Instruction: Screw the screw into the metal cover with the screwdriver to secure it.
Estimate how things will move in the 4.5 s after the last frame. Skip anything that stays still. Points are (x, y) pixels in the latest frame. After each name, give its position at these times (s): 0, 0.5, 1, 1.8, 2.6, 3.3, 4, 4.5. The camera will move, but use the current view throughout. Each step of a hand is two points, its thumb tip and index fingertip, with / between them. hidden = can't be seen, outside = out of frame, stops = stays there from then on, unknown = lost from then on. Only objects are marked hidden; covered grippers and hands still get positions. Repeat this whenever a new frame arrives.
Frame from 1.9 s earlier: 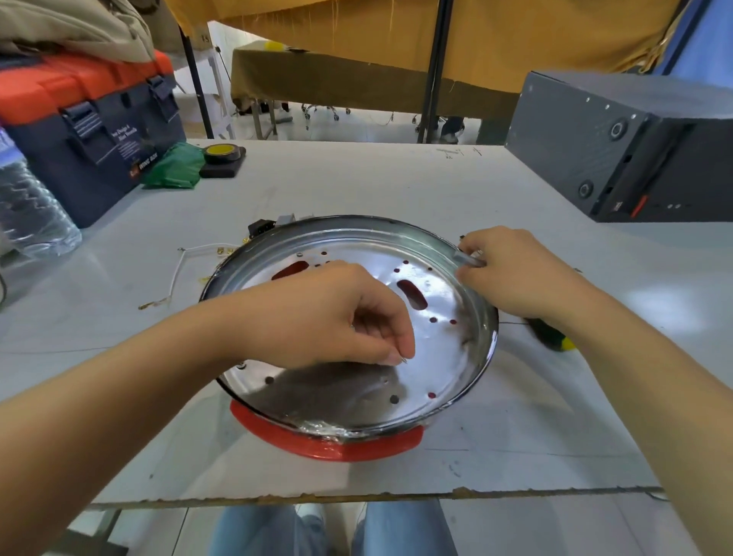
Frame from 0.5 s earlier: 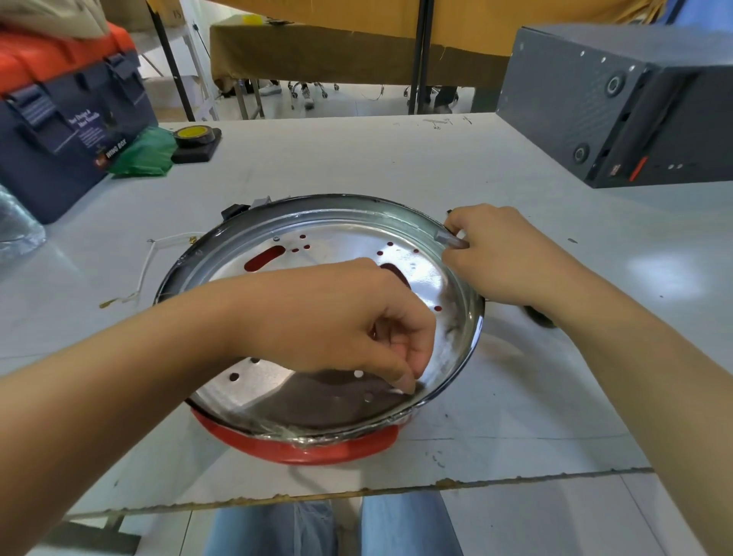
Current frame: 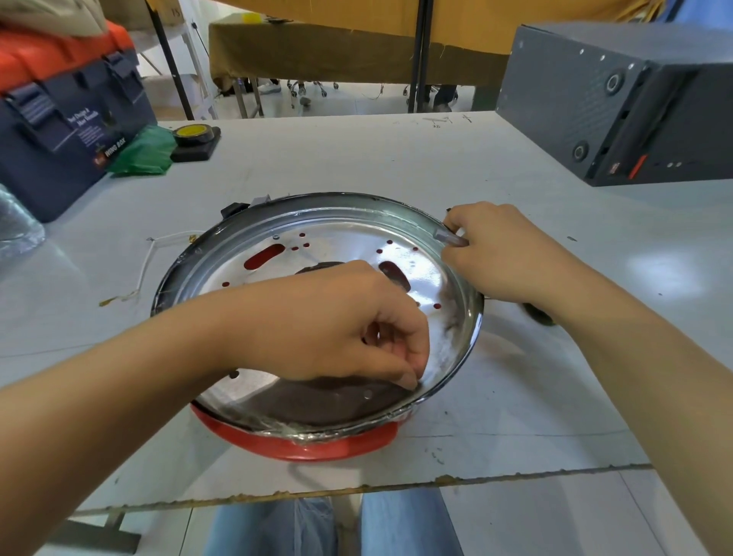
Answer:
slim silver screwdriver: (454, 238) (453, 238) (455, 237) (423, 296) (419, 313) (436, 324) (423, 319) (422, 321)
small silver screw: (418, 385) (419, 384) (412, 387) (405, 381) (407, 386) (408, 384) (408, 383) (400, 391)
left hand: (421, 379)/(417, 376) (418, 380)/(420, 376) (411, 381)/(420, 377) (408, 382)/(420, 376) (408, 380)/(409, 375) (413, 382)/(421, 376) (405, 381)/(403, 374) (385, 407)/(444, 348)
right hand: (451, 239)/(450, 250) (453, 240)/(454, 250) (443, 238)/(462, 257) (378, 251)/(409, 322) (371, 290)/(395, 326) (429, 353)/(412, 353) (396, 371)/(407, 354) (388, 359)/(410, 348)

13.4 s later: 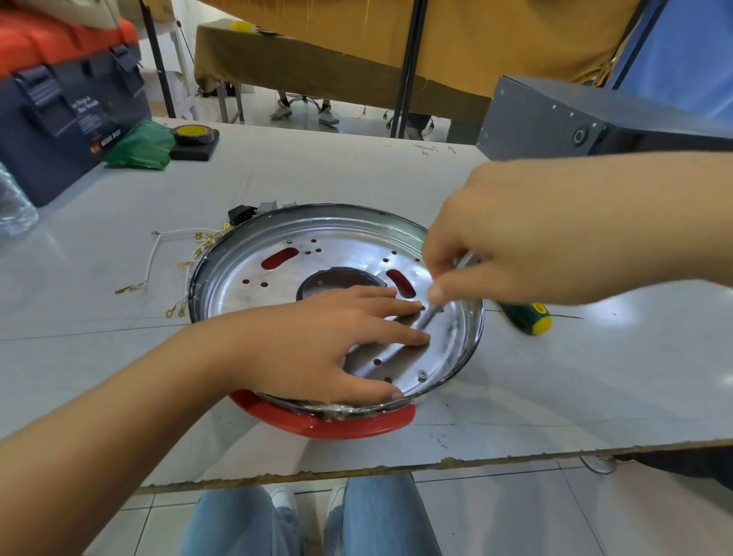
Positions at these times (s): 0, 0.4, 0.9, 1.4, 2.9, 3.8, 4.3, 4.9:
round metal cover with red base: (336, 314) (336, 314) (351, 313) (395, 307) (335, 323) (330, 345) (315, 344) (317, 336)
slim silver screwdriver: (454, 275) (480, 210) (463, 250) (493, 252) (474, 254) (475, 260) (443, 245) hidden
left hand: (407, 388)/(447, 330) (401, 317)/(414, 306) (184, 231)/(203, 227) (192, 288)/(211, 279) (302, 245)/(309, 244) (429, 297)/(441, 301) (423, 291)/(435, 297) (426, 288)/(441, 298)
right hand: (418, 285)/(438, 295) (475, 211)/(475, 232) (435, 270)/(457, 275) (482, 269)/(488, 278) (444, 248)/(481, 289) (453, 259)/(478, 308) (424, 246)/(437, 277) (446, 245)/(409, 262)

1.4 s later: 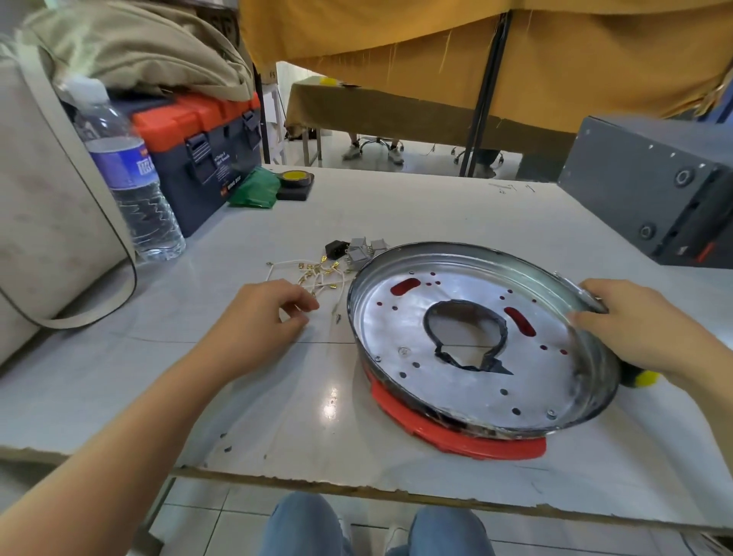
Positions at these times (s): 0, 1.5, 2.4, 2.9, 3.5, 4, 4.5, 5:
round metal cover with red base: (481, 344) (427, 354) (427, 373) (411, 370) (416, 363) (422, 363) (432, 360) (441, 354)
slim silver screwdriver: (586, 297) (568, 298) (570, 304) (534, 287) hidden hidden hidden hidden
small silver screw: hidden hidden (523, 343) (514, 338) (521, 334) (528, 340) (552, 347) (564, 359)
left hand: (301, 311)/(316, 305) (405, 281)/(412, 282) (521, 337)/(533, 343) (513, 331)/(527, 338) (518, 329)/(536, 339) (527, 340)/(545, 348) (555, 353)/(564, 352) (571, 357)/(571, 364)
right hand: (573, 313)/(581, 323) (536, 290)/(574, 334) (545, 302)/(574, 353) (515, 287)/(526, 318) (541, 288)/(498, 301) (561, 285)/(495, 299) (568, 288)/(503, 296) (561, 289)/(530, 310)

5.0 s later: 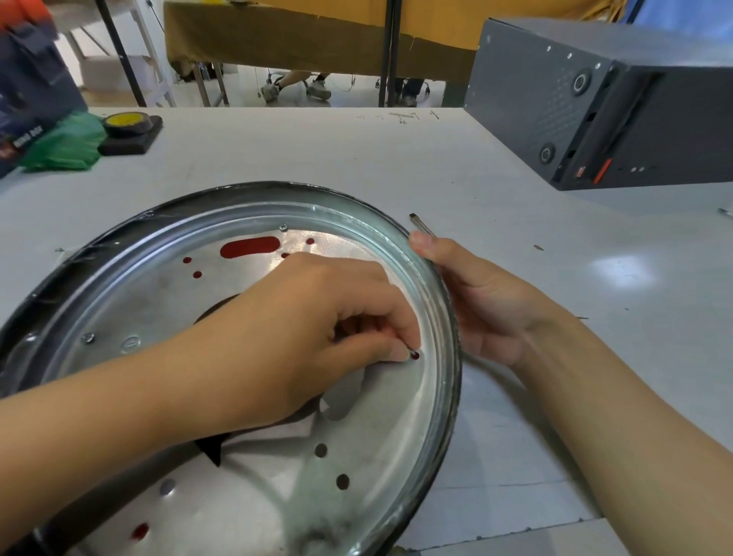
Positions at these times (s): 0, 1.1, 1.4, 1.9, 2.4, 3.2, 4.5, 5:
slim silver screwdriver: hidden hidden hidden (417, 263) (442, 226) (444, 264) (414, 282) (422, 284)
left hand: (418, 351)/(423, 359) (424, 344)/(418, 351) (420, 348)/(414, 355) (411, 354)/(421, 348) (418, 359)/(417, 350) (412, 359)/(416, 349) (415, 355)/(400, 348) (417, 358)/(407, 352)
right hand: (402, 252)/(384, 280) (386, 259)/(366, 274) (391, 250)/(368, 272) (391, 260)/(380, 275) (433, 230)/(419, 200) (410, 251)/(420, 263) (378, 285)/(393, 291) (393, 306)/(403, 289)

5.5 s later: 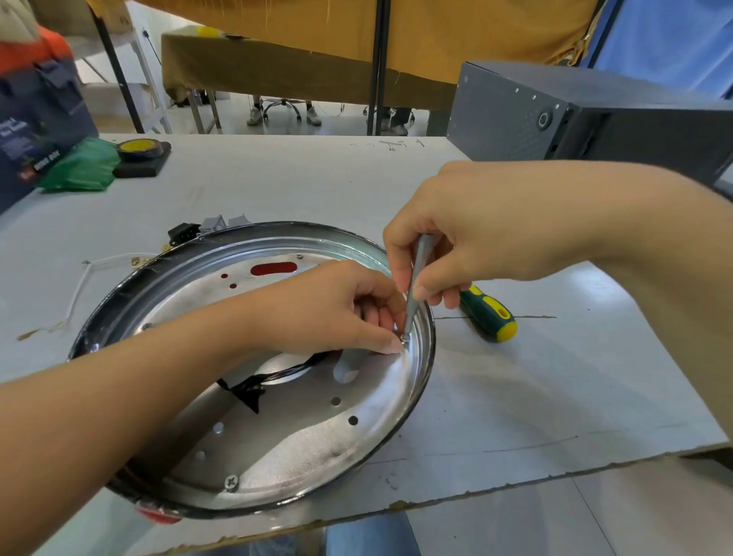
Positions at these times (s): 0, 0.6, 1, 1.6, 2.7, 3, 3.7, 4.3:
slim silver screwdriver: (416, 281) (414, 284) (411, 282) (411, 287) (406, 290) (403, 304) stops
left hand: (409, 346)/(408, 336) (401, 339)/(404, 313) (386, 399)/(412, 309) stops
right hand: (400, 288)/(402, 290) (387, 300)/(407, 290) (388, 298)/(406, 295) (390, 303)/(403, 300) (373, 300)/(403, 295) (360, 288)/(410, 281) (379, 305)/(416, 292) (391, 294)/(385, 302)

